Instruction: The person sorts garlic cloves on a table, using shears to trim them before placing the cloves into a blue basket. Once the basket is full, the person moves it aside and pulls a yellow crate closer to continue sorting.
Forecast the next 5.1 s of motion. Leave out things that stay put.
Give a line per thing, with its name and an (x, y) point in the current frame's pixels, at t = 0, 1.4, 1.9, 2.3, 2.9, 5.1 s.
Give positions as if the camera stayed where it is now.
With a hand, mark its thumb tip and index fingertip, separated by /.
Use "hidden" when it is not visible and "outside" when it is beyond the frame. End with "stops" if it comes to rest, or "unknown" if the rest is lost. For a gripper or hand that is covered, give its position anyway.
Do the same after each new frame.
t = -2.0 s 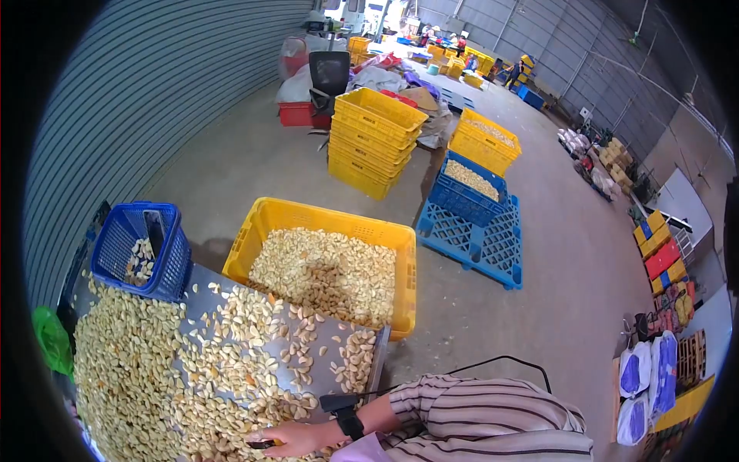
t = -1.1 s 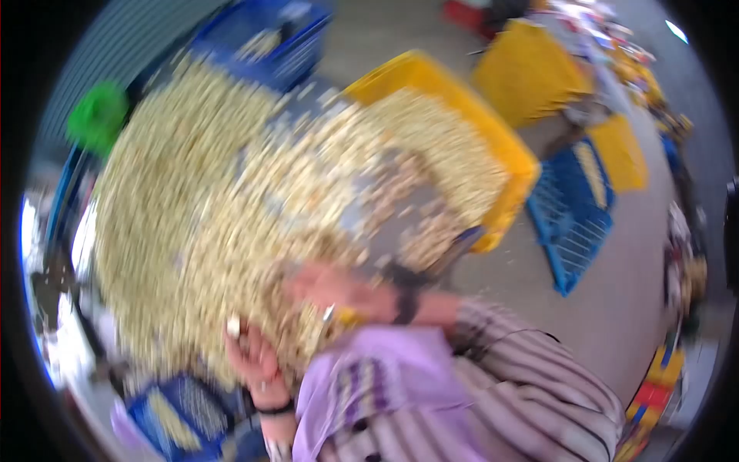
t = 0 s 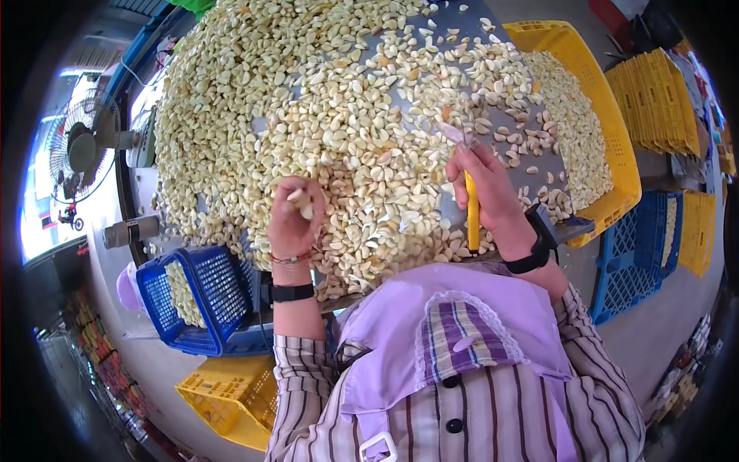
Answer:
yellow-handled trimming knife: (471, 194) (456, 199) (443, 202) (441, 202) (440, 203) hidden
handful of pale garlic cloves: (301, 202) (245, 195) (237, 202) (233, 207) (226, 213) hidden
left hand: (300, 191)/(310, 185) (217, 186)/(234, 165) (402, 256)/(413, 242) (294, 207)/(285, 200) (226, 198)/(233, 190) unknown
right hand: (460, 149)/(452, 159) (440, 154)/(433, 166) (425, 161)/(423, 174) (426, 159)/(418, 168) (423, 163)/(421, 176) unknown

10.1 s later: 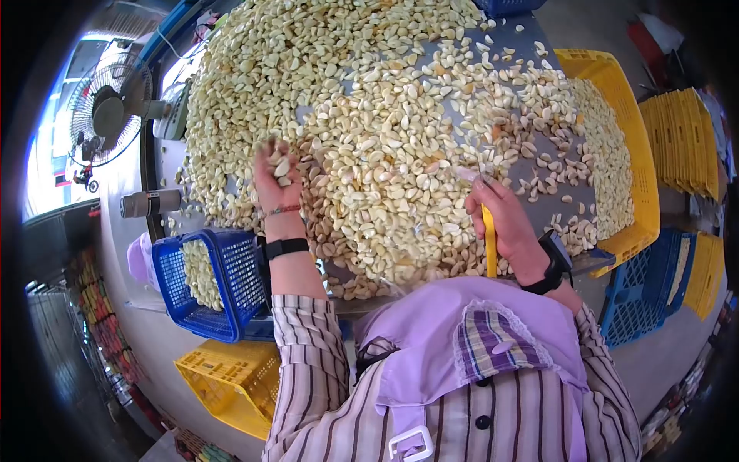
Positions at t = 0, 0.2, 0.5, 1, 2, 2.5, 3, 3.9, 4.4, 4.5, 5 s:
yellow-handled trimming knife: (488, 224) (487, 224) (492, 225) (489, 225) (490, 228) (493, 229) (486, 232) (483, 228) (470, 229) (474, 228) (467, 233)
handful of pale garlic cloves: (279, 165) (278, 168) (275, 174) (288, 172) (317, 168) (332, 171) (346, 175) (296, 209) (181, 296) hidden hidden
left hand: (252, 150)/(266, 134) (323, 141)/(318, 140) (256, 168)/(272, 147) (355, 148)/(348, 145) (301, 146)/(315, 141) (366, 152)/(352, 143) (325, 155)/(360, 139) (273, 193)/(283, 179) (154, 277)/(164, 280) (151, 281)/(171, 283) (173, 268)/(164, 267)
right hand: (477, 183)/(466, 189) (475, 185)/(463, 189) (483, 184)/(470, 188) (477, 186)/(465, 189) (478, 187)/(466, 190) (482, 188)/(471, 194) (472, 192)/(464, 200) (471, 189)/(464, 197) (456, 197)/(452, 206) (458, 198)/(449, 193) (448, 203)/(439, 191)

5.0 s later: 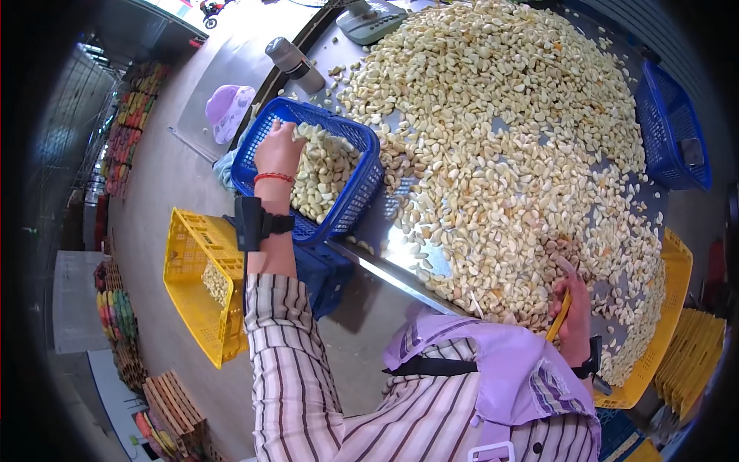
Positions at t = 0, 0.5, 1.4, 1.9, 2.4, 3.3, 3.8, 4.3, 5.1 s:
yellow-handled trimming knife: (566, 303) (563, 303) (564, 303) (563, 303) (562, 303) (561, 306) (576, 303) (574, 314) (578, 318)
left hand: (303, 131)/(292, 122) (318, 137)/(314, 143) (319, 149)/(313, 152) (320, 126)/(314, 123) (306, 212)/(303, 209) (318, 188)/(316, 182) (347, 209)/(349, 195) (480, 234)/(482, 227) (541, 255)/(541, 241)
right hand: (573, 275)/(565, 262) (569, 275)/(563, 262) (573, 274)/(565, 264) (569, 274)/(562, 264) (570, 273)/(563, 262) (570, 275)/(564, 264) (592, 272)/(586, 269) (593, 283)/(583, 284) (600, 286)/(589, 291)

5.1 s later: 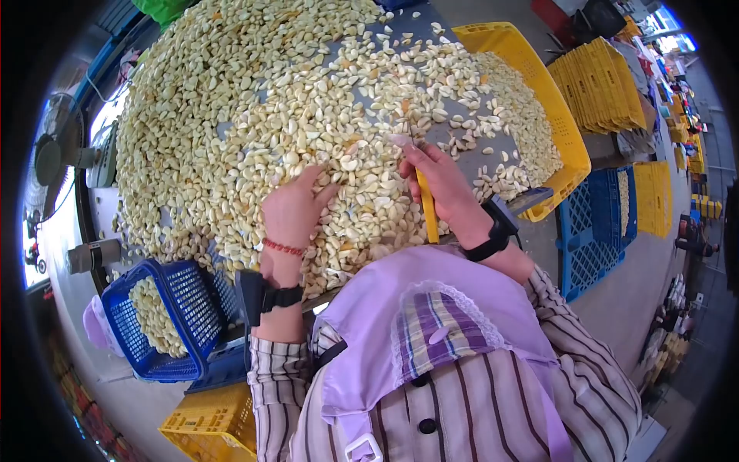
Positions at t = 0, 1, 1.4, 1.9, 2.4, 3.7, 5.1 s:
yellow-handled trimming knife: (424, 192) (429, 186) (396, 204) (405, 221) (461, 180) (484, 171) (516, 180)
small bunch of pale garlic cloves: hidden hidden (360, 171) (310, 185) (257, 201) hidden hidden
left hand: (330, 188)/(319, 178) (303, 128)/(305, 133) (360, 187)/(358, 179) (355, 191)/(355, 190) (227, 193)/(255, 182) (326, 180)/(317, 173) (301, 183)/(309, 180)
right hand: (409, 146)/(406, 160) (412, 149)/(407, 160) (369, 189)/(360, 183) (366, 193)/(359, 198) (460, 132)/(446, 146) (474, 127)/(458, 137) (533, 138)/(517, 136)

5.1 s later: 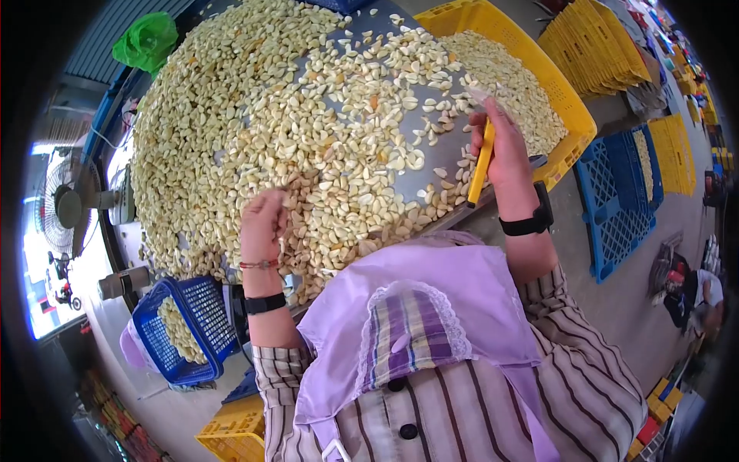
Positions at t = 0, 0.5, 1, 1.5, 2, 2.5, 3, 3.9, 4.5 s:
yellow-handled trimming knife: (486, 150) (503, 135) (475, 137) (431, 152) (391, 197) (484, 99) (382, 150) (415, 129) (334, 193)
left hand: (276, 193)/(284, 189) (427, 167)/(422, 151) (284, 167)/(293, 158) (329, 249)/(344, 233) (228, 274)/(225, 262) (329, 222)/(324, 219) (278, 239)/(274, 220) (261, 242)/(254, 242) (202, 239)/(213, 239)
right hand: (493, 101)/(478, 103) (507, 88)/(491, 92) (472, 88)/(459, 93) (407, 107)/(403, 118) (374, 222)/(353, 213) (471, 103)/(475, 86) (362, 164)/(356, 131) (394, 138)/(394, 114) (305, 198)/(299, 180)

